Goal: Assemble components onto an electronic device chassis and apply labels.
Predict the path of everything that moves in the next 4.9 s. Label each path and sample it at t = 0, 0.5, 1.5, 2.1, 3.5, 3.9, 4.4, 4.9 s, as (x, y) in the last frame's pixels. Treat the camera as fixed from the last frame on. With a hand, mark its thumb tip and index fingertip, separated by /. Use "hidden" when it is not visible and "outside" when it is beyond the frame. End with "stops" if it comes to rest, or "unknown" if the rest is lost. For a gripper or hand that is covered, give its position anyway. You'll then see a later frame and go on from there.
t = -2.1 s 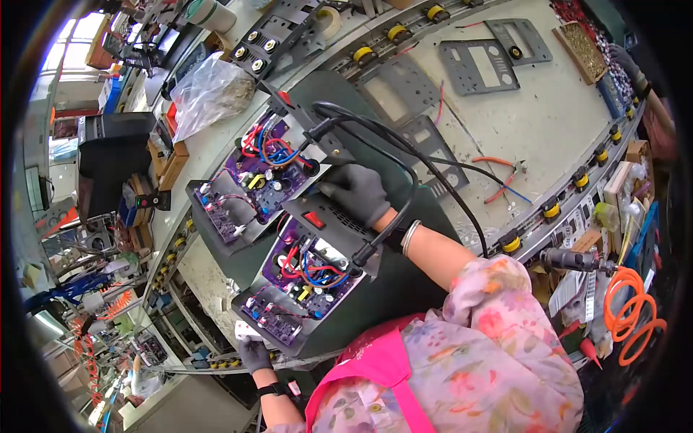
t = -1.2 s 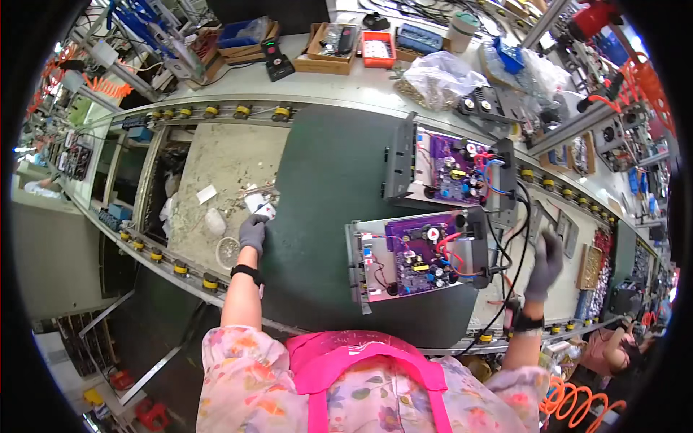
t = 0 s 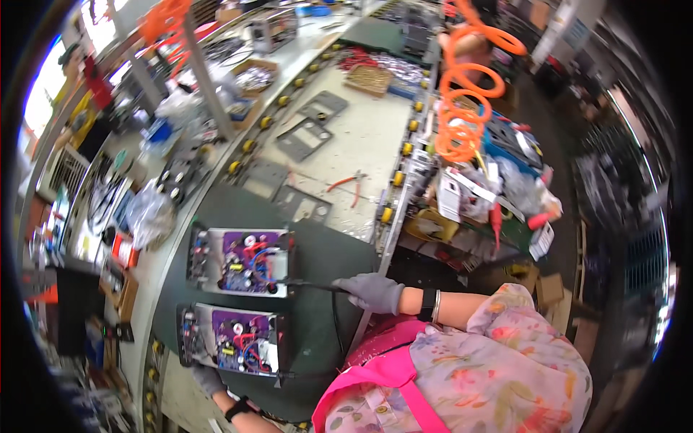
white barcode label strip: (472, 186) (473, 179) (455, 259) (390, 375) (292, 363) (293, 363) (350, 338) (336, 262)
left hand: (199, 359)/(195, 356) (202, 383)/(183, 387) (433, 286)/(403, 253) (375, 349)/(338, 349) (364, 381)/(335, 381) (363, 380)/(334, 379) (361, 376)/(334, 374) (369, 363)/(342, 358)
right hand: (350, 298)/(338, 280) (478, 188)/(474, 180) (415, 245)/(401, 238) (378, 346)/(349, 343) (278, 345)/(273, 344) (277, 346)/(273, 345) (337, 296)/(319, 295) (315, 244)/(308, 245)

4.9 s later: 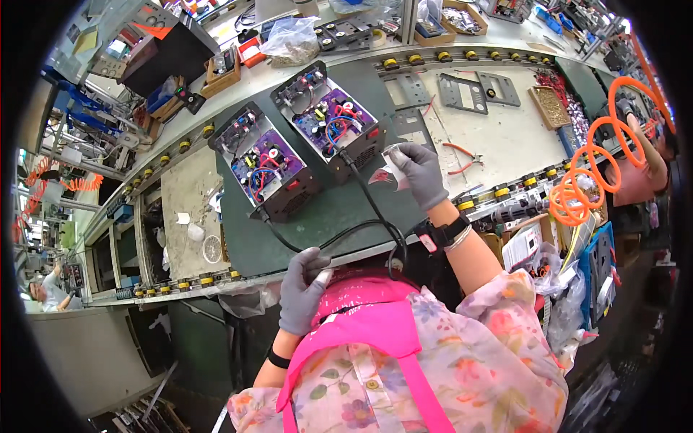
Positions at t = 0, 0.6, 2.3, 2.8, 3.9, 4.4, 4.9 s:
white barcode label strip: (391, 168) (372, 160) (361, 156) (361, 157) (581, 252) (569, 277) hidden
left hand: (325, 276)/(315, 251) (323, 278)/(314, 258) (324, 277)/(317, 259) (323, 275)/(316, 259) (379, 259)/(386, 242) (411, 263)/(416, 249) (406, 266)/(411, 250)
right hand: (393, 151)/(388, 148) (372, 151)/(367, 147) (362, 145)/(356, 144) (359, 146)/(355, 144) (599, 270)/(588, 243) (563, 283)/(570, 276) (585, 237)/(588, 234)

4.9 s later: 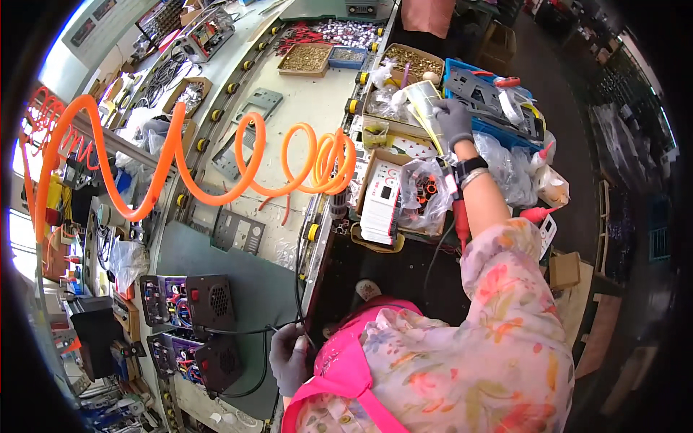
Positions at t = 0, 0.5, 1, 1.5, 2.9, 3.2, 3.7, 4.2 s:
yellow-backed sheet of silver labels: (427, 108) (426, 98) (414, 107) (298, 293) (250, 424) (253, 425) outside outside
silver rectangular label: hidden hidden hidden hidden hidden hidden (221, 371) (248, 396)
left hand: (303, 341)/(296, 328) (302, 344)/(293, 331) (309, 341)/(301, 327) (259, 317)/(273, 296) (258, 401)/(243, 395) (262, 403)/(246, 396) (253, 415)/(248, 405) (260, 423)/(246, 405)
right hand: (433, 111)/(434, 102) (443, 117)/(444, 117) (425, 125)/(427, 126) (336, 332)/(321, 336) (252, 391)/(239, 389) (254, 388)/(245, 388) (225, 371)/(220, 369) (234, 394)/(236, 391)

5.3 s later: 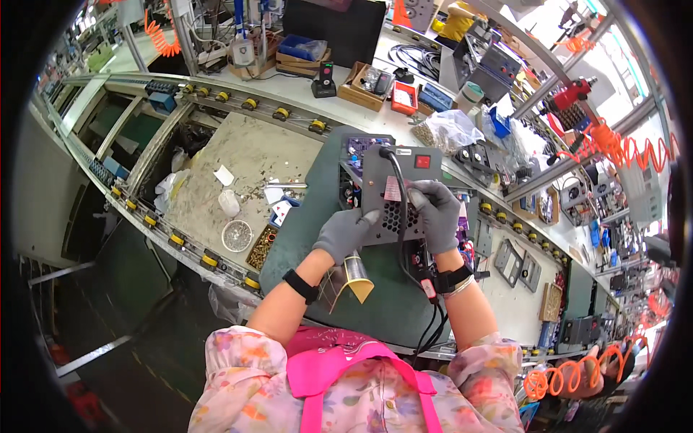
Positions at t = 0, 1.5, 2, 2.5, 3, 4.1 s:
left hand: (375, 213)/(367, 222) (377, 221)/(364, 228) (377, 222)/(364, 228) (375, 223)/(364, 235) stops
right hand: (413, 193)/(415, 185) (404, 189)/(405, 182) (398, 190)/(402, 183) (395, 191)/(403, 184) (391, 190)/(405, 181) (397, 203)/(403, 198)

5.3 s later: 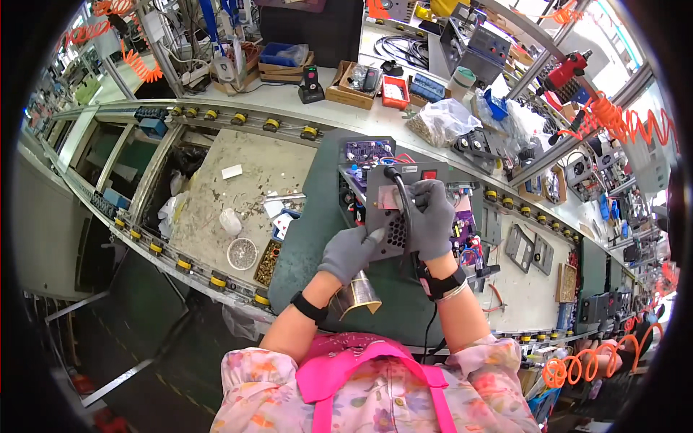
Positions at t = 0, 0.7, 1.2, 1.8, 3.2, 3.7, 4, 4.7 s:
open chassis with purple circuit board and power cord: (390, 199) (388, 199) (386, 199) (393, 200) (393, 202) (378, 214) (376, 223) (378, 236)
yellow-backed sheet of silver labels: (356, 296) (357, 295) (356, 296) (358, 294) (346, 293) (328, 306) (324, 321) (425, 365)
silver rectangular label: (389, 197) (387, 196) (387, 195) (395, 195) (384, 200) (360, 231) hidden hidden
left hand: (378, 233)/(368, 236) (377, 233)/(369, 237) (378, 232)/(368, 238) (383, 232)/(370, 239) (371, 234)/(360, 240) (352, 256)/(344, 255) (348, 275)/(338, 270) (429, 364)/(438, 345)
right hand: (403, 193)/(416, 188) (404, 190)/(422, 177) (408, 187)/(416, 175) (417, 187)/(422, 177) (406, 189)/(421, 163) (386, 236)/(404, 200) (391, 261)/(395, 249) (455, 350)/(455, 340)

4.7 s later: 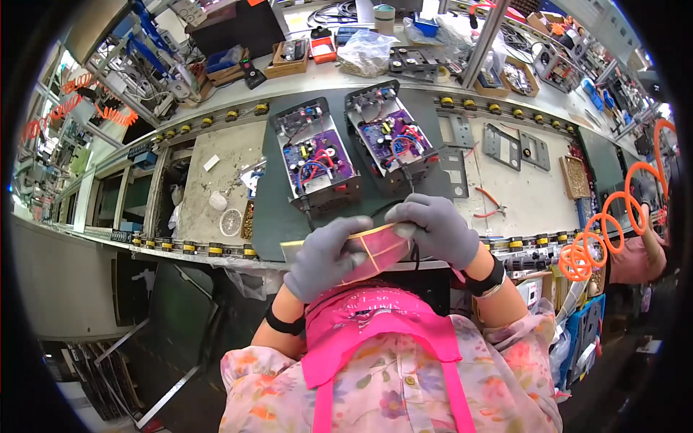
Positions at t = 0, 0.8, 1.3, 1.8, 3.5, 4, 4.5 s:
yellow-backed sheet of silver labels: (363, 251) (404, 262) (400, 252) (370, 270) hidden hidden hidden
silver rectangular label: hidden hidden hidden (435, 170) (409, 119) (393, 134) (394, 132)
left hand: (366, 249)/(364, 222) (410, 250)/(398, 236) (410, 244)/(399, 225) (387, 215)/(384, 214) (390, 166)/(387, 173) (395, 164)/(390, 175) (395, 163)/(390, 175)
right hand: (398, 232)/(388, 217) (414, 244)/(408, 227) (415, 229)/(406, 216) (449, 174)/(446, 164) (428, 115)/(427, 108) (414, 131)/(412, 122) (414, 131)/(413, 123)

